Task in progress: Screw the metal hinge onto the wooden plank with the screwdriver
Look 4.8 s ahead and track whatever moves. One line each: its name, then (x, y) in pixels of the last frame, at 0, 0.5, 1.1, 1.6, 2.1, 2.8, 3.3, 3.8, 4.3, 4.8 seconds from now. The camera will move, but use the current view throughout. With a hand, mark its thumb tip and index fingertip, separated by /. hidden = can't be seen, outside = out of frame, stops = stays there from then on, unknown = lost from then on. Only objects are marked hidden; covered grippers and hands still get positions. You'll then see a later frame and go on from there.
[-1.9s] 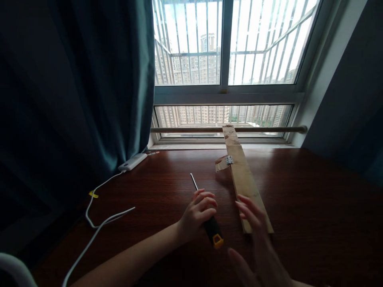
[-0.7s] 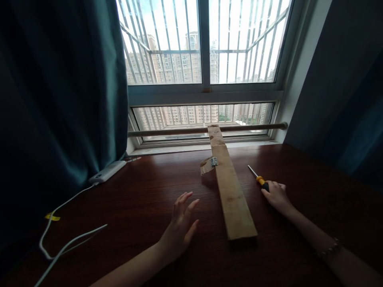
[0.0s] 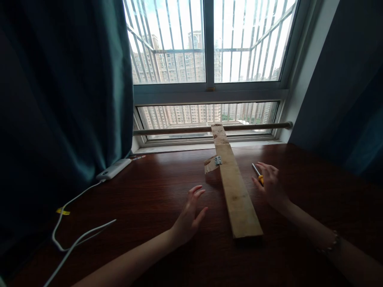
left hand: (204, 207)/(206, 191) (205, 166)/(205, 167) (210, 171)/(204, 162) (216, 175)/(210, 161) (220, 176)/(216, 160) (225, 184)/(223, 166) (225, 185)/(223, 167) (225, 185)/(223, 167) (226, 182)/(221, 172) (227, 183)/(227, 177)
right hand: (252, 177)/(255, 166) (222, 169)/(218, 157) (223, 170)/(216, 161) (222, 170)/(216, 161) (224, 168)/(220, 159) (238, 164)/(230, 157) (235, 165)/(227, 158) (236, 164)/(232, 156) (240, 171)/(241, 168) (245, 187)/(242, 189)

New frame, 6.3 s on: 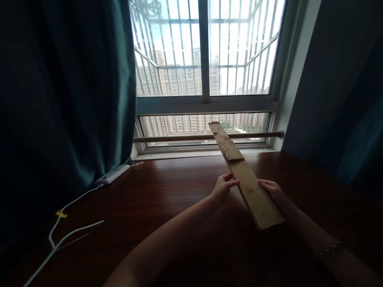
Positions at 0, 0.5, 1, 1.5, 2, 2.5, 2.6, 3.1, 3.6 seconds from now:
yellow and black screwdriver: (257, 189) (257, 189) (257, 189) (257, 189) (257, 189) (254, 184) (254, 185) (263, 185) (259, 187)
wooden plank with hinged flap: (241, 169) (272, 166) (278, 168) (280, 168) (280, 169) stops
left hand: (241, 182)/(242, 174) (276, 179)/(273, 174) (280, 181)/(278, 176) (281, 180)/(275, 177) (210, 212)/(213, 190) (201, 218)/(206, 199) (199, 217)/(205, 198) (200, 218)/(205, 200) (201, 225)/(200, 194)
right hand: (257, 182)/(252, 184) (289, 185)/(285, 185) (296, 184)/(289, 183) (299, 183)/(292, 184) (287, 190)/(296, 175) (252, 192)/(254, 182) (254, 191)/(255, 185) (265, 190)/(266, 186) (229, 200)/(226, 182)

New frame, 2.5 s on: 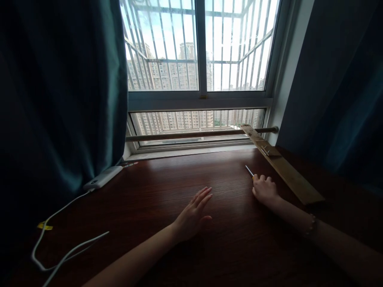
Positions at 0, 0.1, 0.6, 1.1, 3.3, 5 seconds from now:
yellow and black screwdriver: (257, 179) (257, 180) (265, 179) stops
right hand: (256, 187)/(256, 177) (257, 186)/(257, 180) (266, 184)/(268, 180) (236, 197)/(233, 178) (211, 286)/outside (210, 278)/(193, 286)

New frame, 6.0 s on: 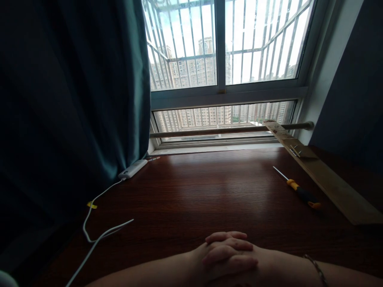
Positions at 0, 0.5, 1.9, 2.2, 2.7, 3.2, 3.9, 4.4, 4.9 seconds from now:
left hand: (237, 269)/(242, 260) (237, 266)/(233, 252) (232, 234)/(218, 224) (235, 245)/(234, 233) (246, 263)/(247, 256) (246, 263)/(245, 260) (243, 268)/(244, 259) (238, 276)/(240, 258) (234, 278)/(247, 256)
right hand: outside outside (229, 279)/(208, 274) (228, 283)/(209, 279) outside/(208, 286) outside/(208, 284) stops

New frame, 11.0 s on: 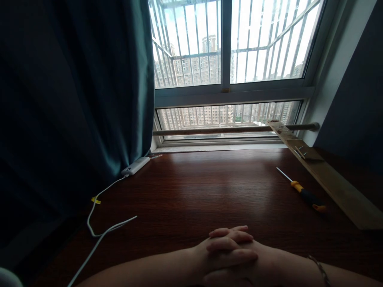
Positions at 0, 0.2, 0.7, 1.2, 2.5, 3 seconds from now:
left hand: outside/(255, 258) outside/(255, 257) (240, 285)/(253, 258) (241, 284)/(254, 256) (239, 274)/(253, 259) (243, 279)/(254, 259)

